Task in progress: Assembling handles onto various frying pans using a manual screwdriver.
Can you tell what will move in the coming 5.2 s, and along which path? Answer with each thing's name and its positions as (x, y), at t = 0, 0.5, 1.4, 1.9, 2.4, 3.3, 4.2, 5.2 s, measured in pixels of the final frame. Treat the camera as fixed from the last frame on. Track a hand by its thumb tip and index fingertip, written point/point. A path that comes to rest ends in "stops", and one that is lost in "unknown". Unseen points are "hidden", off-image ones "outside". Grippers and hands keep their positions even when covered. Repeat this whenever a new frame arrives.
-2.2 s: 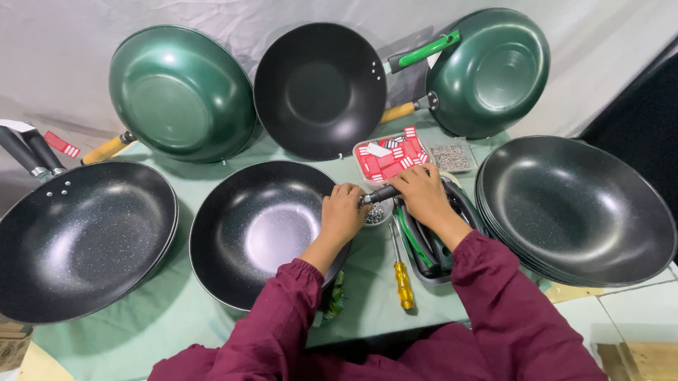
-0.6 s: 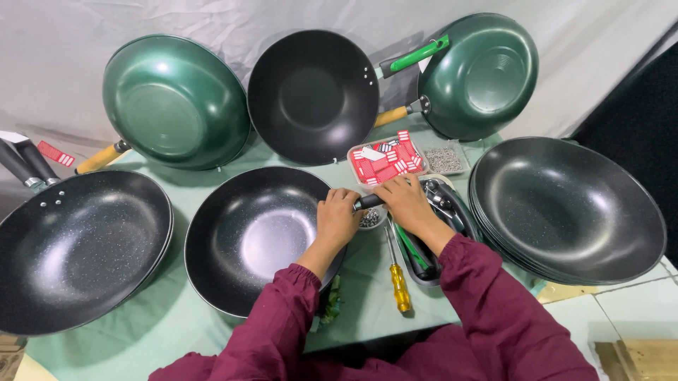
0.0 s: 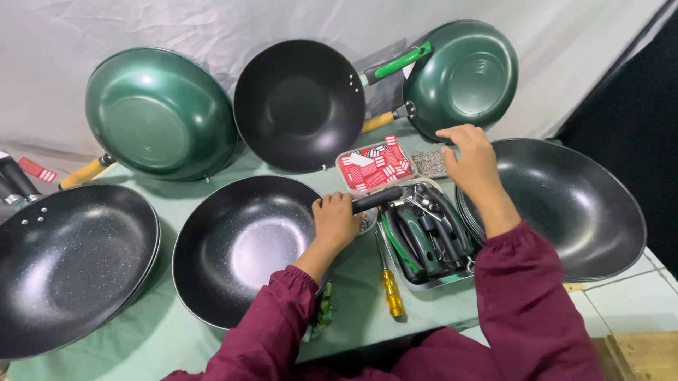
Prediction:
long metal eye bolt: hidden hidden hidden hidden hidden (412, 160) (399, 145) (356, 186)
dark green handle end cap: hidden hidden hidden hidden hidden (407, 182) (385, 182) (387, 200)
left hand: (360, 217)/(350, 201) (364, 214)/(357, 198) (415, 252)/(412, 231) (418, 259)/(414, 239) (417, 259)/(413, 240) (399, 220)/(403, 219) (380, 208)/(378, 201) (337, 172)/(339, 165)
right hand: (446, 149)/(436, 135) (419, 201)/(416, 200) (424, 213)/(425, 218) (430, 222)/(429, 227) (430, 227)/(432, 229) (410, 177)/(410, 162) (382, 179)/(382, 165) (381, 205)/(373, 196)

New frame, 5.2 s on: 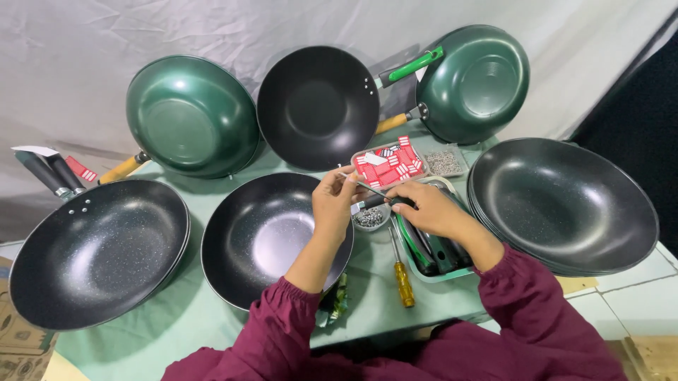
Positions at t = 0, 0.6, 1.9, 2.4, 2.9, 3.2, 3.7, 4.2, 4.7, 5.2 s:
long metal eye bolt: (371, 189) (360, 179) (356, 171) (357, 170) (357, 174) (357, 177) (354, 180) (337, 186) (347, 188) (338, 190)
dark green handle end cap: (400, 203) (365, 170) (319, 172) (317, 199) (321, 204) (324, 214) (321, 219) (303, 199) stops
left hand: (353, 176)/(355, 170) (326, 204)/(335, 201) (314, 169)/(308, 163) (306, 193)/(317, 176) (312, 199)/(317, 183) (313, 209)/(320, 197) (312, 215)/(320, 205) (293, 198)/(301, 178) (310, 200)/(313, 176) (305, 198)/(306, 176)
right hand: (396, 208)/(388, 199) (373, 166)/(371, 150) (397, 166)/(387, 163) (400, 162)/(390, 159) (401, 160)/(391, 158) (390, 154)/(385, 149) (380, 155)/(374, 154) (374, 188)/(366, 186) (370, 190)/(361, 190) (370, 188)/(360, 189)

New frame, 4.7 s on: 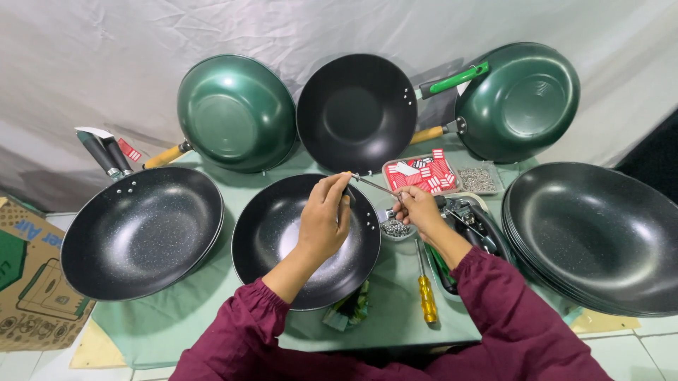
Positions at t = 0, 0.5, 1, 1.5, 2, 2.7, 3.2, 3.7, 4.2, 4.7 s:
long metal eye bolt: (381, 188) (372, 189) (377, 182) (378, 185) (377, 187) (372, 191) (377, 185) (383, 185) (374, 191) (367, 191)
dark green handle end cap: (345, 197) (343, 196) (345, 192) (326, 186) (332, 185) (379, 193) (399, 182) (351, 197) (348, 192) (383, 196)
left hand: (344, 197)/(350, 174) (340, 195)/(343, 172) (335, 188)/(340, 169) (313, 183)/(321, 177) (327, 180)/(319, 176) (339, 186)/(342, 181) (331, 202)/(334, 190) (342, 213)/(345, 202) (332, 196)/(334, 194) (330, 184)/(330, 186)
right hand: (404, 192)/(395, 191) (404, 190)/(394, 190) (416, 182)/(406, 181) (420, 181)/(409, 180) (420, 182)/(408, 181) (404, 192)/(394, 191) (419, 174)/(409, 173) (422, 164)/(409, 162) (413, 183)/(402, 183) (399, 192)/(390, 193)

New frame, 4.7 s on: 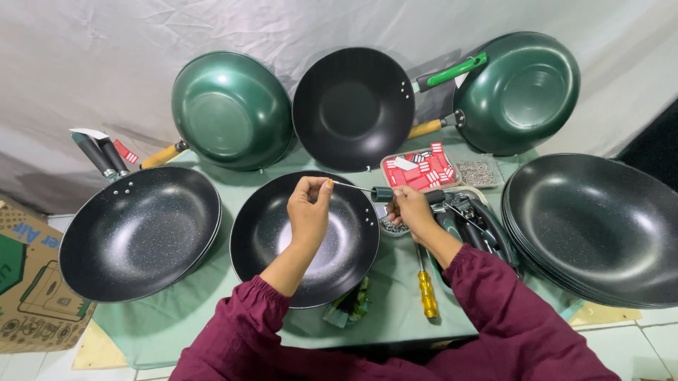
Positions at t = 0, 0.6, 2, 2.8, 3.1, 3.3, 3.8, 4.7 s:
long metal eye bolt: (366, 189) (376, 189) (410, 178) (495, 183) (479, 186) (462, 191) hidden hidden
dark green handle end cap: (381, 195) (391, 184) (427, 171) (517, 172) (499, 176) (477, 185) (454, 196) (455, 198)
left hand: (328, 183)/(328, 186) (333, 208)/(337, 203) (374, 192)/(371, 192) (401, 224)/(395, 201) (399, 222)/(396, 207) stops
right hand: (398, 190)/(389, 191) (415, 168)/(410, 166) (435, 155)/(438, 157) (531, 161)/(542, 159) (508, 167)/(517, 163) (486, 174)/(492, 172) (460, 183)/(466, 183) (461, 186)/(465, 186)

